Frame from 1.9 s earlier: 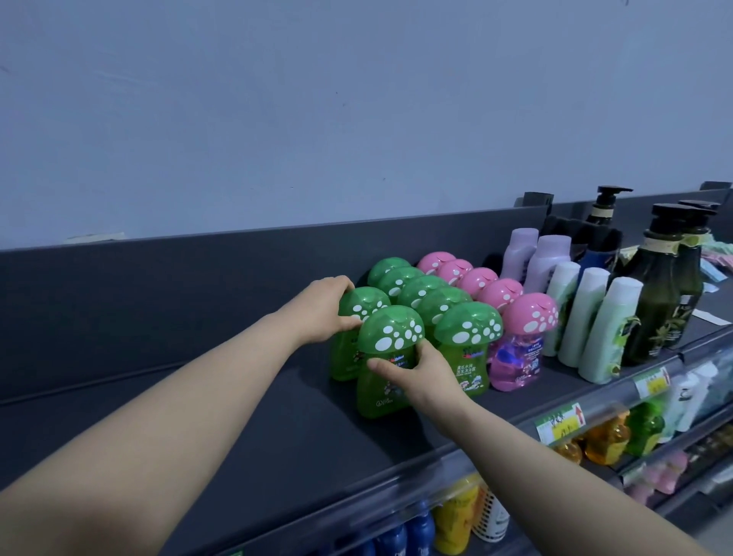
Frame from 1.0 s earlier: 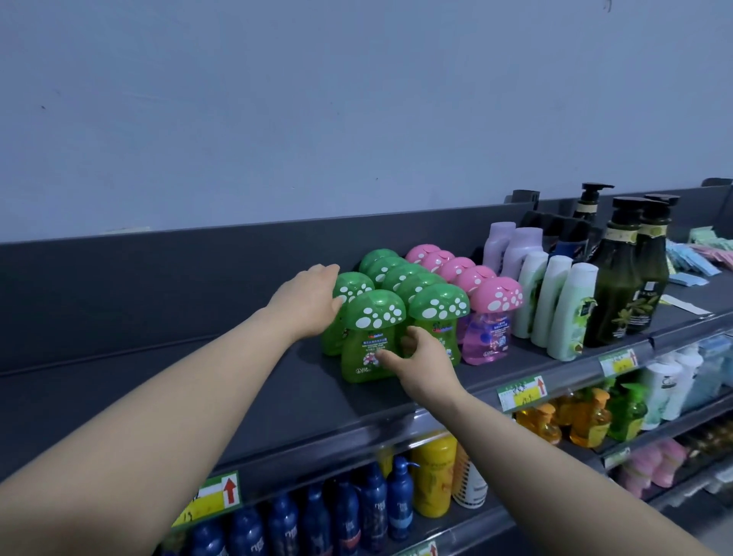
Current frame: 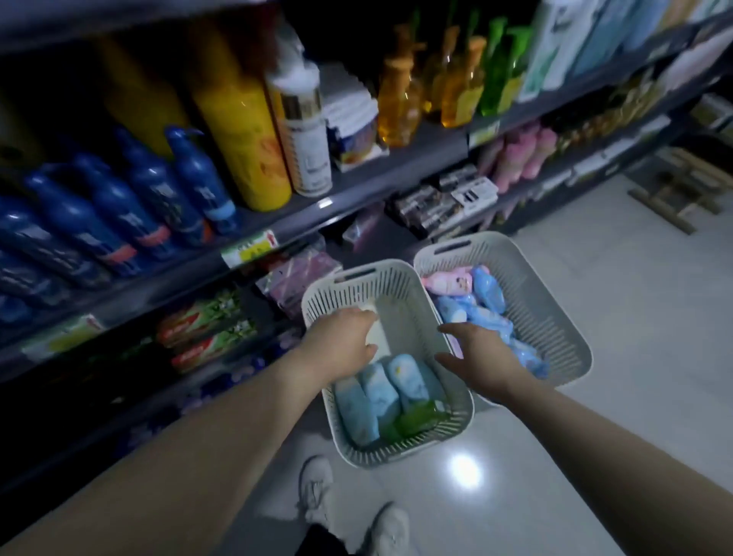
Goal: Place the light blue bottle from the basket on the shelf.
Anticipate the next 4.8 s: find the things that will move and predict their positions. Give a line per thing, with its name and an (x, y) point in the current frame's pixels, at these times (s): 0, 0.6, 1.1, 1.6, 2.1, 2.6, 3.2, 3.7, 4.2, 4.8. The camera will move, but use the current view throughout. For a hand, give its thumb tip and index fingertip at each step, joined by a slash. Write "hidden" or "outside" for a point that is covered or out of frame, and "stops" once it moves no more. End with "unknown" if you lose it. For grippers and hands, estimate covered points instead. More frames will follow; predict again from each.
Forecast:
green mushroom-cap bottle: (419, 418) (435, 407) (369, 342) (361, 321) (341, 232) hidden hidden outside outside outside
light blue bottle with white cap: (408, 379) (408, 379) (406, 378) (406, 387) (441, 282) outside outside outside outside outside
left hand: (377, 345)/(372, 318) (427, 422)/(428, 404) (370, 354)/(371, 327) (362, 323)/(352, 307) (336, 259)/(337, 215) outside unknown
right hand: (435, 356)/(438, 325) (459, 380)/(453, 366) (416, 377)/(418, 359) (399, 390)/(417, 366) (422, 284)/(445, 250) outside outside outside outside outside

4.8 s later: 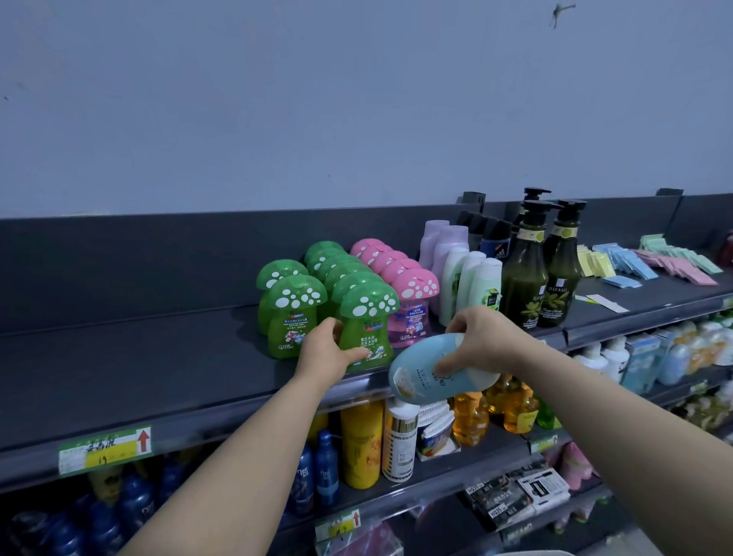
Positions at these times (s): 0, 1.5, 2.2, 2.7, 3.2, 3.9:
green mushroom-cap bottle: (273, 291) (271, 288) (287, 308) (284, 309) (284, 309) hidden
light blue bottle with white cap: (439, 368) (348, 232) (356, 228) (318, 230) (236, 290) (242, 339)
left hand: (371, 351)/(350, 333) (289, 279)/(279, 277) (294, 294)/(294, 279) (259, 278)/(262, 281) (195, 299)/(195, 284) (218, 355)/(225, 332)
right hand: (432, 372)/(446, 343) (342, 211)/(368, 191) (349, 206)/(376, 193) (307, 211)/(330, 190) (217, 280)/(226, 256) (215, 329)/(217, 300)

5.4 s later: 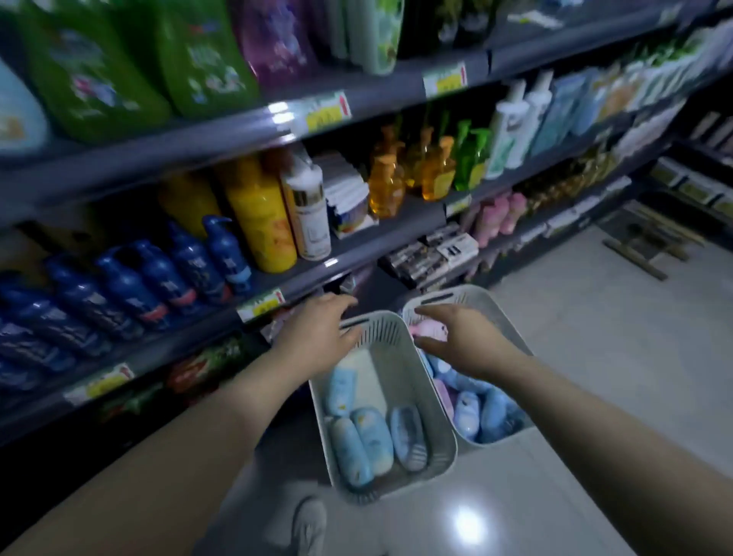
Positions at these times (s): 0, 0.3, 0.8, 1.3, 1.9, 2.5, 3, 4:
light blue bottle with white cap: (340, 387) (340, 387) (344, 389) (358, 362) (342, 347) (278, 249) hidden outside
light blue bottle with white cap: (373, 439) (373, 439) (373, 439) (372, 437) (379, 413) (389, 305) outside outside
left hand: (362, 325)/(356, 302) (356, 376)/(348, 357) (354, 375)/(328, 365) (362, 369)/(349, 349) (350, 359)/(334, 336) (296, 266)/(252, 228) unknown
right hand: (415, 340)/(415, 310) (403, 403)/(403, 379) (390, 408)/(389, 390) (372, 418)/(380, 404) (370, 408)/(384, 393) (354, 296)/(367, 277) outside outside

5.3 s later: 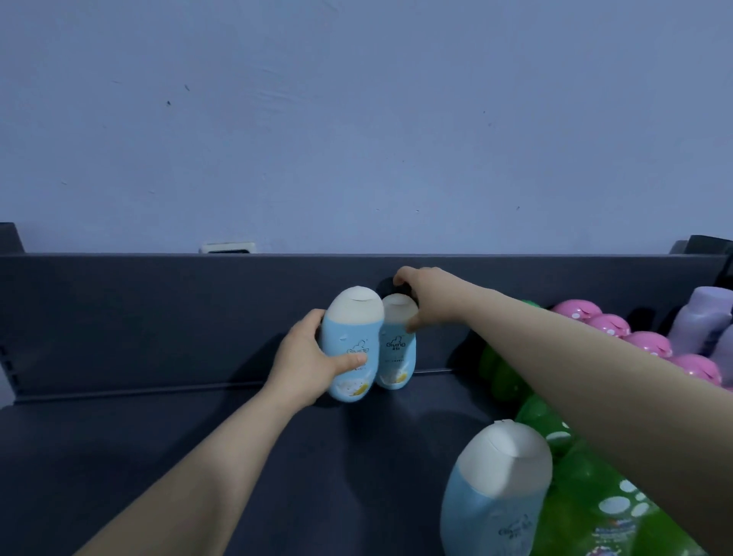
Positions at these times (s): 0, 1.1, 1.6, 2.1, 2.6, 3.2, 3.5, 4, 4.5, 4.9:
light blue bottle with white cap: (352, 344) (448, 360) stops
left hand: (366, 362)/(343, 330) (535, 330)/(496, 274) outside outside outside outside outside outside outside unknown
right hand: (405, 331)/(396, 281) (583, 354)/(562, 289) outside outside outside outside outside outside outside unknown

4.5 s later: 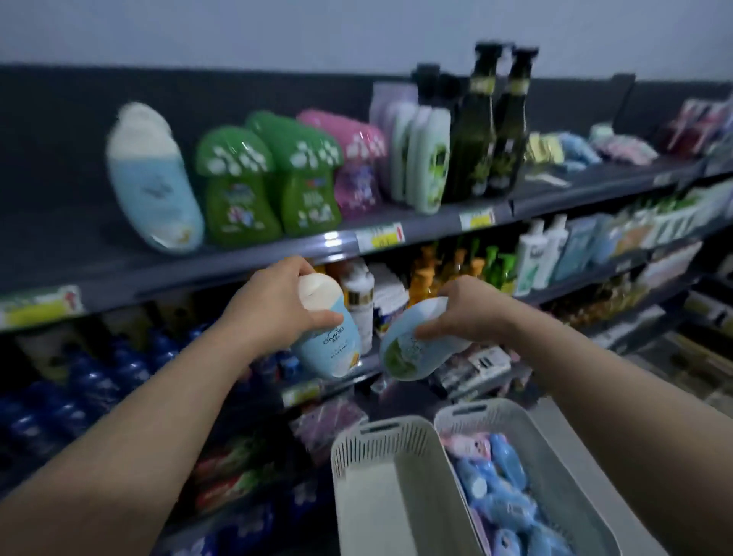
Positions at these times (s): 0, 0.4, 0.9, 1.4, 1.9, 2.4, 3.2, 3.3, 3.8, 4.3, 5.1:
light blue bottle with white cap: (140, 124) (140, 124) (140, 124) (140, 124) (140, 124) (140, 124) (140, 124) (140, 124) (140, 124) (121, 131) (144, 164)
light blue bottle with white cap: hidden hidden hidden hidden (83, 83) (83, 83) (83, 83) (83, 83) (83, 83) (83, 83) (89, 97)
light blue bottle with white cap: (326, 327) (20, 49) outside (95, 120) (112, 137) (105, 137) (105, 137) (105, 137) (105, 137) (135, 152) (132, 150)
pale blue bottle with green label: (421, 339) (301, 105) outside (165, 74) (172, 94) (141, 141) (145, 165) (140, 164) stops
left hand: (348, 317)/(317, 283) (135, 56)/(67, 24) outside (156, 132)/(130, 107) (165, 147)/(153, 125) (127, 140)/(127, 133) (108, 135)/(110, 127) (109, 135)/(111, 129) (106, 128)/(110, 124) (135, 128)/(136, 117) (134, 104)/(139, 125)
right hand: (409, 334)/(433, 317) (304, 94)/(342, 85) outside (170, 69)/(197, 56) (172, 91)/(192, 77) (143, 145)/(142, 122) (149, 150)/(148, 138) (146, 151)/(142, 139) (139, 102)/(142, 105) (151, 144)/(149, 134) (175, 114)/(157, 108)

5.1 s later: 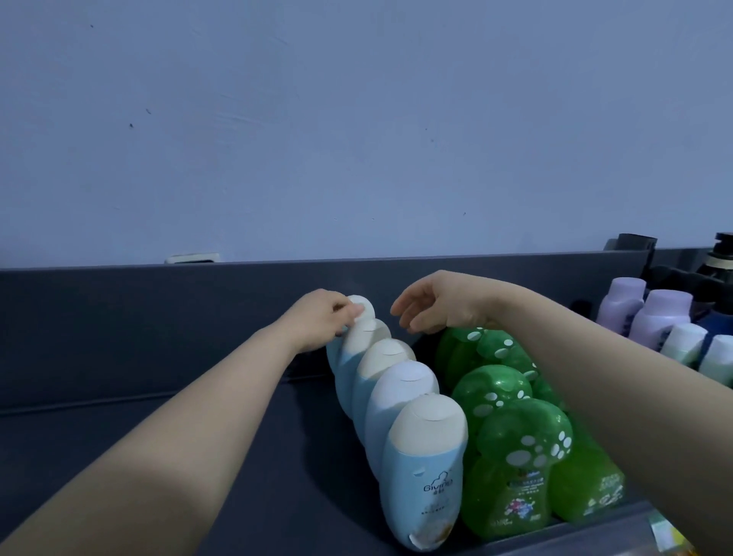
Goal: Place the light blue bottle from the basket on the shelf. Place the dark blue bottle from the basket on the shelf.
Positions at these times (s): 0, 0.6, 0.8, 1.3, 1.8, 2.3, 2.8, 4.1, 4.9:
left hand: (363, 303)/(358, 320) (355, 322)/(354, 306) (357, 318)/(358, 305) (422, 295)/(422, 273) outside outside outside outside outside
right hand: (415, 326)/(394, 316) (431, 316)/(410, 308) (431, 316)/(411, 307) (505, 336)/(484, 306) outside outside outside outside outside

